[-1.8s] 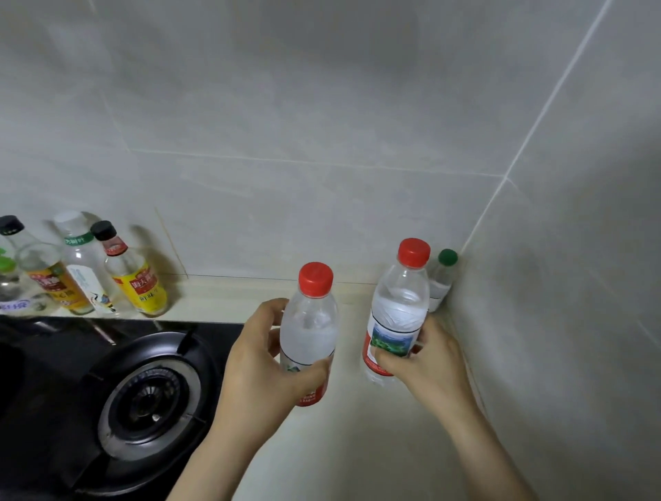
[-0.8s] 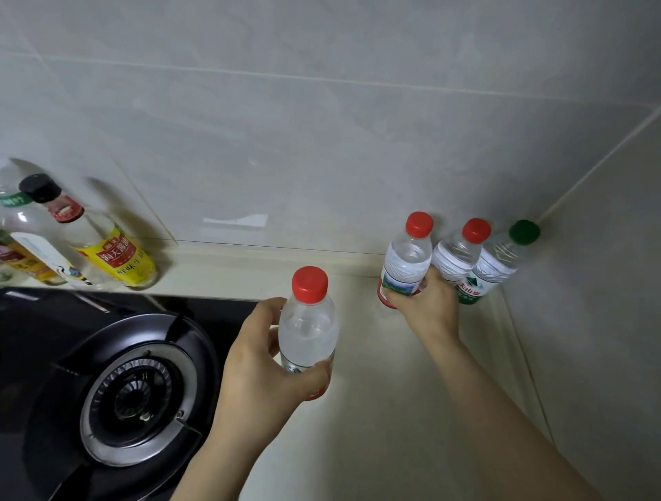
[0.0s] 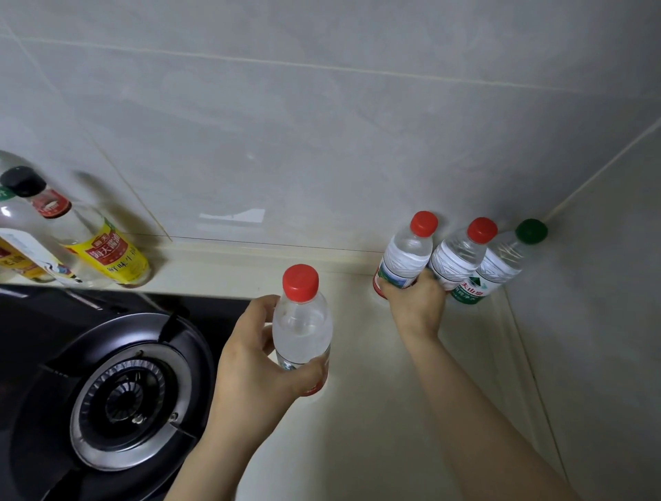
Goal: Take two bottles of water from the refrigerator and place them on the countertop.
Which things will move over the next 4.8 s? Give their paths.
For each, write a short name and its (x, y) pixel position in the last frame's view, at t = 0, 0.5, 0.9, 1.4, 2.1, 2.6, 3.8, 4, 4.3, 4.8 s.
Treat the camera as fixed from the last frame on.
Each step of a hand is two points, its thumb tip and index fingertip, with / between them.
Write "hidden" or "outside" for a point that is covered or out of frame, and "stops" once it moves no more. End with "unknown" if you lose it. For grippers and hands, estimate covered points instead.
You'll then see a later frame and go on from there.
red-capped water bottle: (303, 331) (308, 324) (326, 299) (348, 262) (357, 251) (356, 259) (356, 259) (356, 259) hidden hidden
left hand: (331, 365)/(306, 316) (332, 358)/(310, 306) (350, 325)/(327, 281) (370, 283)/(349, 248) (386, 265)/(359, 231) (334, 318)/(335, 283) unknown
right hand: (379, 275)/(403, 273) (393, 308)/(410, 296) (414, 347)/(412, 322) (426, 362)/(419, 334) (431, 365)/(427, 335) (437, 372)/(429, 335) unknown

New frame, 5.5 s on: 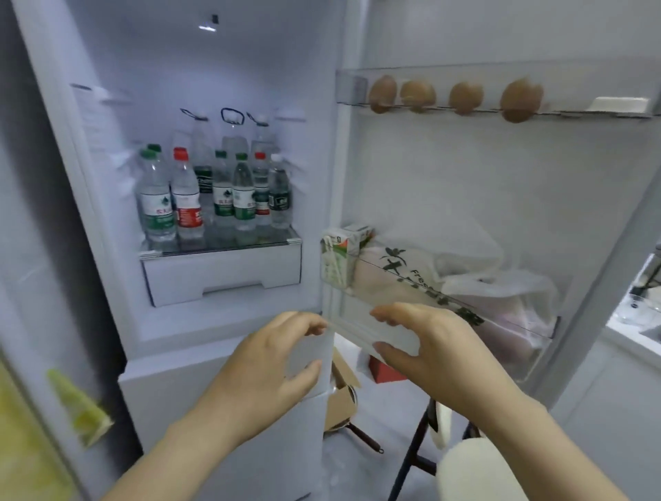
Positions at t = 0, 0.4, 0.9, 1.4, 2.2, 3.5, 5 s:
green-capped water bottle: (156, 198) (156, 198) (156, 198) (156, 198) (156, 198) (155, 193) (183, 198)
red-capped water bottle: (186, 196) (186, 196) (186, 196) (186, 196) (186, 196) (204, 191) (228, 190)
left hand: (323, 360)/(333, 331) (248, 321)/(255, 295) (176, 252)/(180, 231) (173, 232)/(172, 214) (168, 230)/(163, 216) (176, 217)/(151, 202) (205, 223)/(185, 211)
right hand: (374, 346)/(366, 310) (293, 296)/(286, 270) (219, 242)/(218, 224) (213, 223)/(210, 210) (201, 221)/(202, 208) (197, 219)/(205, 200) (217, 224)/(226, 203)

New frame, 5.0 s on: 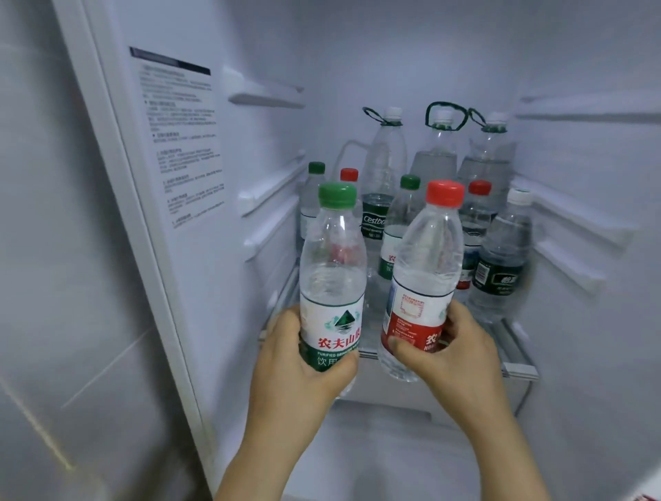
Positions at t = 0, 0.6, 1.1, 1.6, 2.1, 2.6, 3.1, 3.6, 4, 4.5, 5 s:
green-capped water bottle: (333, 289) (315, 471) hidden hidden hidden hidden hidden hidden hidden hidden hidden
red-capped water bottle: (423, 282) outside hidden hidden hidden hidden hidden hidden hidden hidden hidden
left hand: (363, 358)/(330, 316) outside/(315, 497) unknown
right hand: (385, 347)/(413, 308) outside unknown

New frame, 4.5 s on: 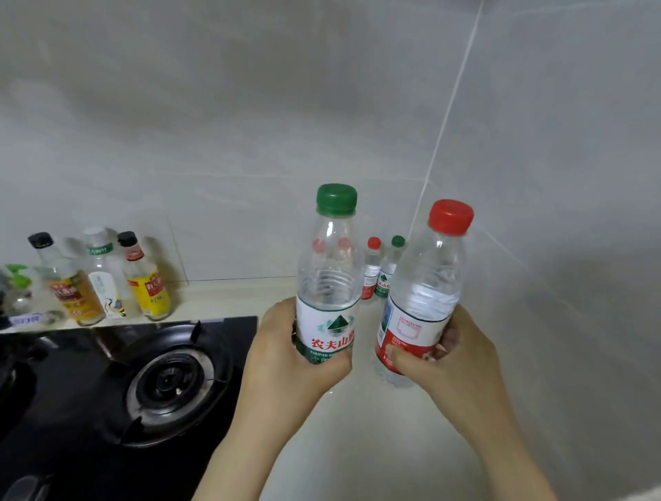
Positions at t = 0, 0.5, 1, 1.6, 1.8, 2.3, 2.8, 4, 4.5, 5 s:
green-capped water bottle: (329, 284) (344, 257) (358, 257) (352, 287) (349, 292) (344, 295) (342, 294) (343, 289) (353, 286) (376, 277)
red-capped water bottle: (422, 294) (415, 269) (412, 272) (406, 284) (401, 283) (398, 282) (396, 278) (402, 281) stops
left hand: (352, 354)/(330, 319) (359, 311)/(341, 290) (368, 302)/(354, 286) (359, 320)/(344, 311) (358, 325)/(342, 317) (353, 327)/(337, 315) (351, 326)/(335, 313) (351, 323)/(336, 309) (357, 318)/(344, 305) (382, 303)/(370, 289)
right hand: (388, 357)/(407, 318) (390, 317)/(405, 286) (393, 310)/(406, 286) (388, 312)/(402, 297) (385, 309)/(399, 295) (383, 302)/(401, 290) (381, 296)/(399, 285) (386, 301)/(397, 292) (406, 331)/(409, 316) (418, 339)/(412, 326)

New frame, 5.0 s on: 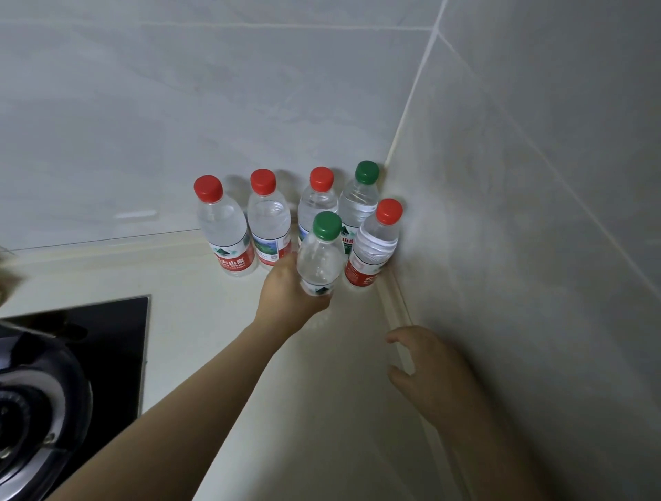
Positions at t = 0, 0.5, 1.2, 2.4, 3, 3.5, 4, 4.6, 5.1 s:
green-capped water bottle: (320, 257) (329, 244) (327, 251) (327, 251) hidden hidden hidden hidden hidden
left hand: (336, 290)/(316, 262) (348, 271)/(322, 245) (322, 296)/(298, 261) unknown

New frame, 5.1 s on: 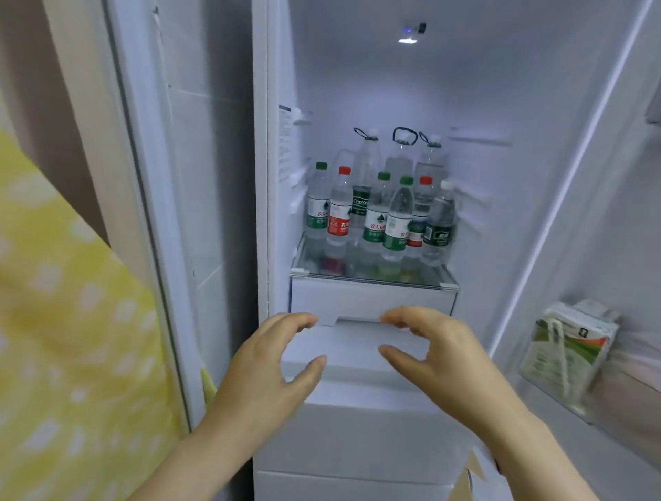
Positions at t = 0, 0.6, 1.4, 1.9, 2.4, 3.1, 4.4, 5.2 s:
green-capped water bottle: (399, 219) (399, 219) (399, 219) (399, 219) (399, 219) (397, 217) (389, 256) (525, 370)
white-capped water bottle with dark green label: (440, 223) (440, 223) (440, 223) (440, 223) (440, 223) (436, 225) (451, 260) outside
left hand: (322, 351)/(323, 316) (350, 268)/(351, 245) (388, 233)/(383, 213) (405, 218)/(389, 193) (412, 211)/(394, 192) (409, 217)/(395, 197) (404, 260)/(396, 229) (559, 393)/(555, 334)
right hand: (379, 341)/(374, 308) (387, 262)/(387, 245) (418, 229)/(420, 216) (427, 215)/(433, 202) (426, 201)/(444, 182) (419, 215)/(436, 197) (427, 255)/(445, 234) (600, 418)/(649, 396)

